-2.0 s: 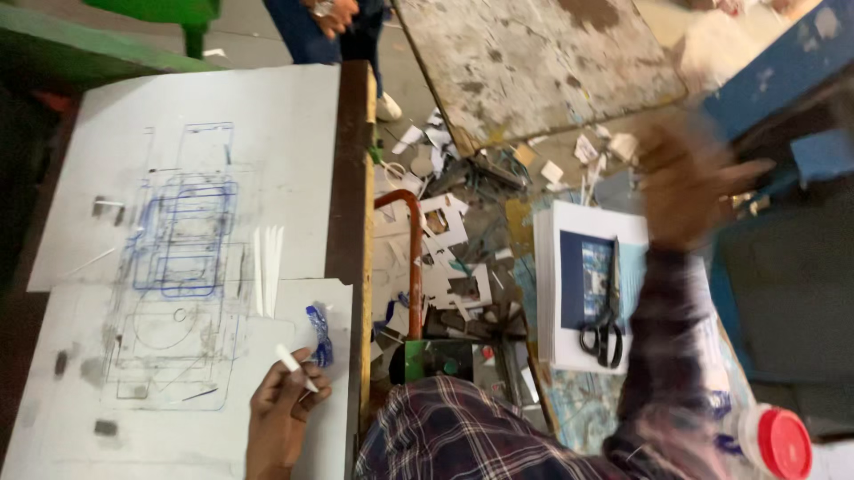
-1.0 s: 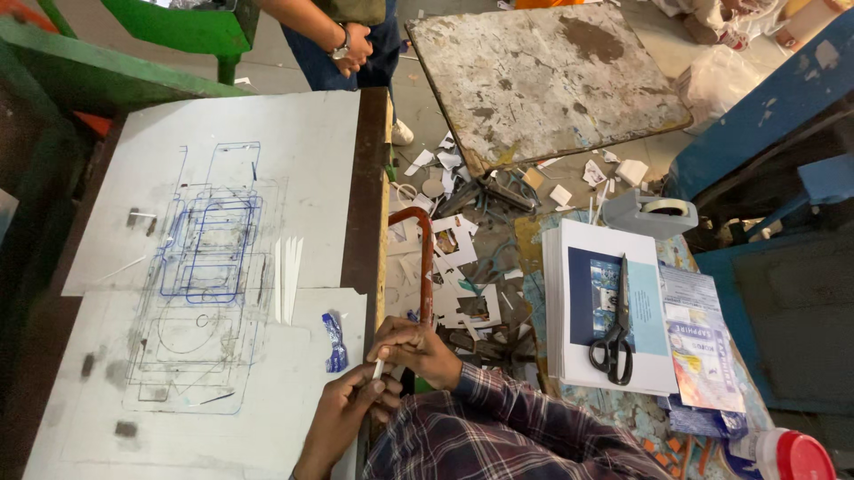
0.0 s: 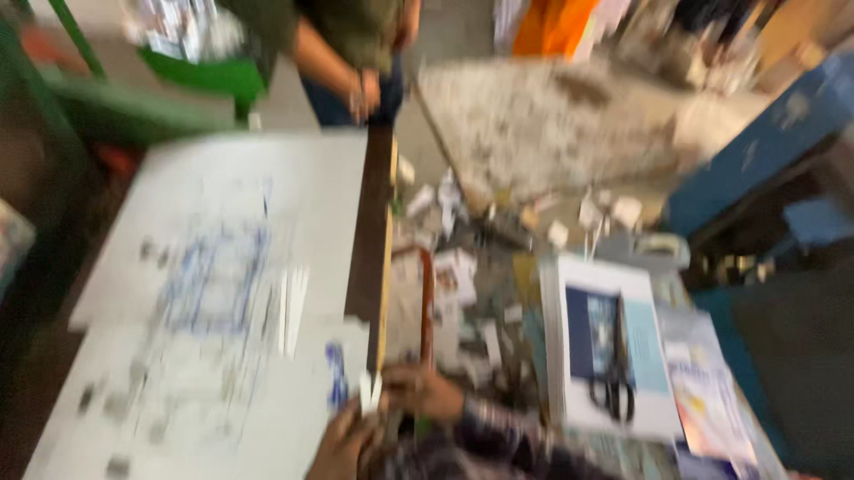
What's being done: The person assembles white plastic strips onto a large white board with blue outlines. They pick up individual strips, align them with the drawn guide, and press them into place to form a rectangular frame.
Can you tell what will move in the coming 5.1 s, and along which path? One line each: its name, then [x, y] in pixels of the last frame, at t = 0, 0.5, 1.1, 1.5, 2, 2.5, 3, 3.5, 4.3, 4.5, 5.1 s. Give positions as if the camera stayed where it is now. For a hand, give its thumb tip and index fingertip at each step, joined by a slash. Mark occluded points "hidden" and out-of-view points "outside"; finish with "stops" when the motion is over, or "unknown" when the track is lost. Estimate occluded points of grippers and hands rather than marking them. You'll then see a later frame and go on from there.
white glue tub: [769, 466] [769, 466] [769, 466] [769, 466] [769, 466] [769, 466] [769, 466] [752, 457] [597, 320] [599, 272] [599, 272]
red plastic lid: [805, 473] [805, 473] [805, 473] [805, 473] [805, 473] [805, 473] [805, 473] [803, 459] [633, 279] [622, 264] [632, 229]
bunch of short white strips: [370, 392] [376, 396] [376, 399] [331, 375] [313, 339] stops
left hand: [370, 414]/[375, 395] [381, 416]/[389, 432] [373, 395]/[396, 415] [334, 387]/[334, 374] [378, 375]/[378, 352] [413, 394]/[415, 384] [478, 337]/[475, 320] [555, 307]/[545, 300] [635, 302]/[632, 241] [619, 273]/[599, 222] [651, 174]/[639, 134]
right hand: [380, 402]/[370, 386] [377, 402]/[373, 401] [385, 380]/[372, 382] [397, 376]/[390, 369] [482, 349]/[480, 368] [581, 349]/[572, 356] [775, 417]/[791, 425] [802, 469]/[795, 456] [641, 304]/[651, 291] [635, 280]/[656, 265] [614, 247]/[650, 213]

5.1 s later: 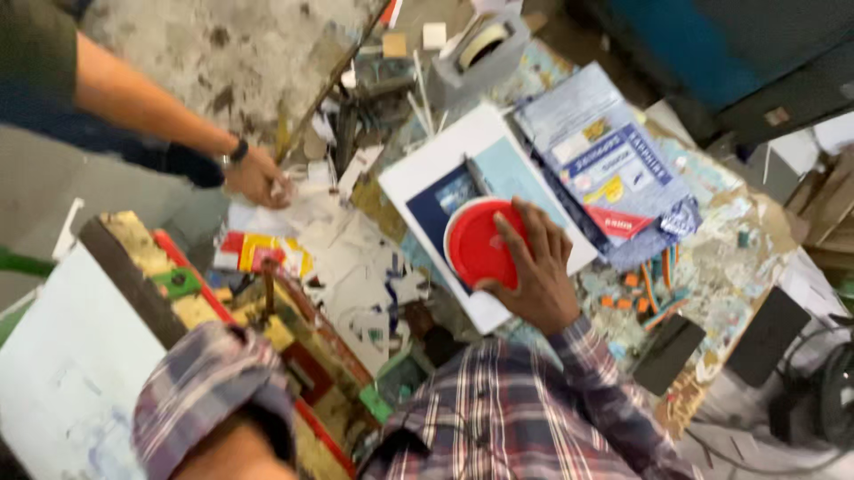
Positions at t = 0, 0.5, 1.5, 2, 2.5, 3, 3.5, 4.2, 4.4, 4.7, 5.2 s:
red plastic lid: [488, 244] [495, 262] [678, 305] [600, 407] [427, 469] [546, 303] [540, 315] [534, 335] stops
left hand: [418, 344]/[382, 231] [503, 158]/[464, 31] [508, 283]/[502, 277] [471, 394]/[492, 390] outside/[296, 459] outside outside outside outside outside outside
right hand: [473, 287]/[501, 218] [478, 311]/[505, 232] [700, 358]/[701, 293] [595, 469]/[615, 370] outside/[414, 431] [529, 335]/[570, 275] [513, 317]/[533, 267] outside/[303, 467] outside/[261, 477] outside outside

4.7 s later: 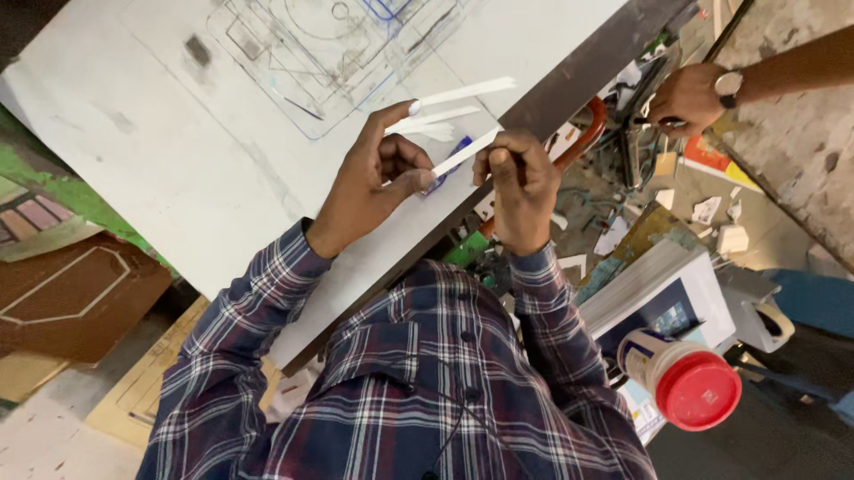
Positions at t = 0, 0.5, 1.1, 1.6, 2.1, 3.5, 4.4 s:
long white strip: [466, 155] [450, 204] [458, 223] [509, 180] [519, 183] [446, 83] outside
left hand: [426, 179]/[409, 106] [424, 176]/[436, 134] [493, 216]/[479, 199] [468, 228]/[455, 212] [452, 197]/[437, 188] [426, 95]/[386, 49] outside
right hand: [491, 153]/[488, 142] [507, 156]/[512, 162] [506, 170]/[511, 177] [539, 173]/[548, 156] [491, 200]/[480, 184] [476, 57]/[469, 48] outside

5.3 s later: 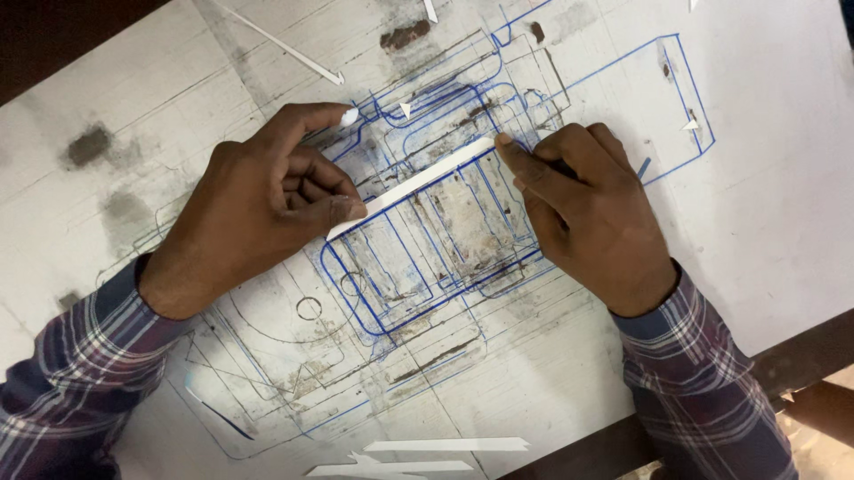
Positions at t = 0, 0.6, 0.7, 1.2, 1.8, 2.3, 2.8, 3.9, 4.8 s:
long white strip: [414, 185] [405, 190] [401, 193] [406, 189] [401, 193] [400, 200] [419, 200] hidden hidden
left hand: [352, 209]/[343, 118] [352, 211]/[342, 121] [353, 209]/[341, 111] [358, 215]/[339, 121] [356, 215]/[335, 128] [342, 241]/[318, 105] [348, 245]/[317, 103] [251, 278]/[234, 262] outside
right hand: [530, 180]/[501, 142] [526, 181]/[491, 149] [519, 181]/[489, 152] [517, 180]/[474, 153] [519, 180]/[482, 158] [518, 186]/[480, 164] [537, 183]/[500, 155] [509, 260]/[516, 257] outside

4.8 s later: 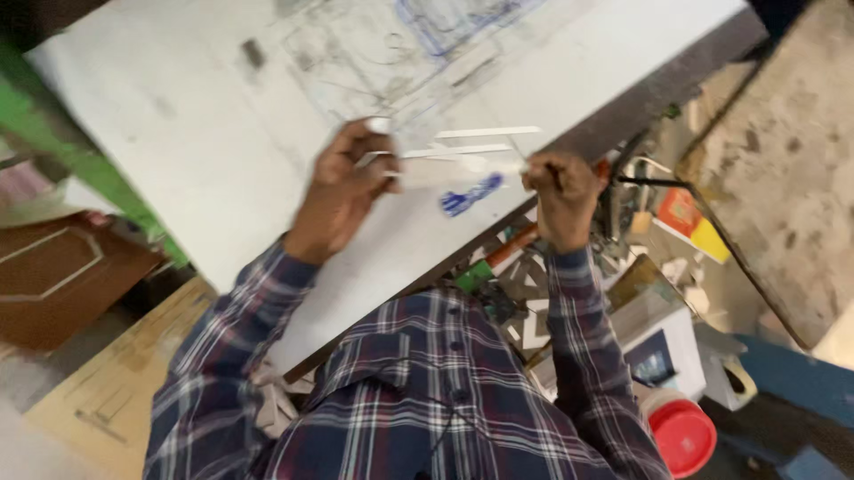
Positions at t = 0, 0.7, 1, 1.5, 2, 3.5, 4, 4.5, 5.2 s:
long white strip: [460, 173] [433, 238] [460, 213] [513, 188] [541, 222] [429, 44] outside outside outside
left hand: [384, 165]/[379, 125] [486, 206]/[484, 185] [472, 231]/[469, 216] [476, 228]/[454, 208] [476, 221]/[444, 175] [400, 68]/outside [390, 10]/outside [403, 0]/outside [402, 10]/outside
right hand: [534, 160]/[537, 156] [492, 164]/[504, 152] [518, 157]/[533, 146] [521, 165]/[512, 156] [481, 176]/[489, 178] [459, 35]/[455, 23] outside [472, 3]/outside [474, 12]/outside

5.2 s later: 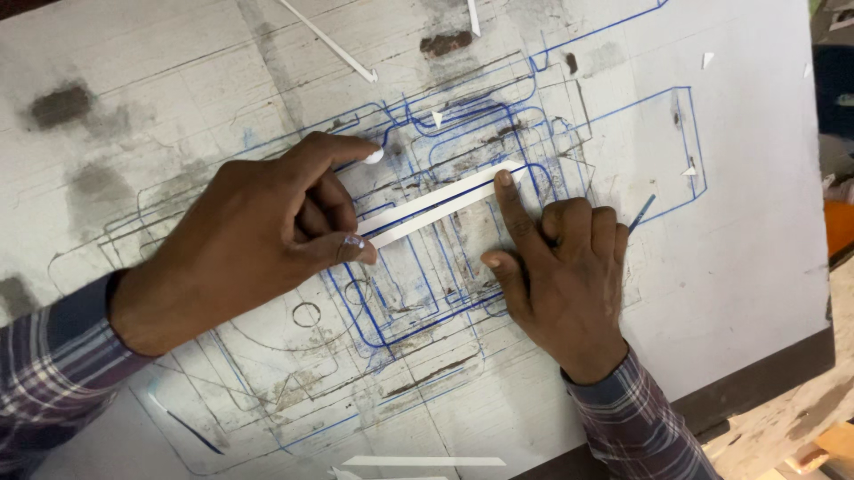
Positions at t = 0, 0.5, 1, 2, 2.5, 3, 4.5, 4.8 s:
long white strip: [438, 212] [380, 229] [369, 231] [375, 236] [393, 234] [393, 275] outside outside
left hand: [361, 250]/[379, 149] [372, 271]/[368, 141] [369, 274]/[358, 134] [368, 257]/[360, 132] [365, 262]/[366, 131] [352, 263]/[336, 127] outside outside
right hand: [488, 251]/[509, 182] [479, 254]/[502, 189] [477, 255]/[498, 190] [482, 257]/[503, 193] [481, 256]/[503, 192] [483, 256]/[531, 188] outside outside

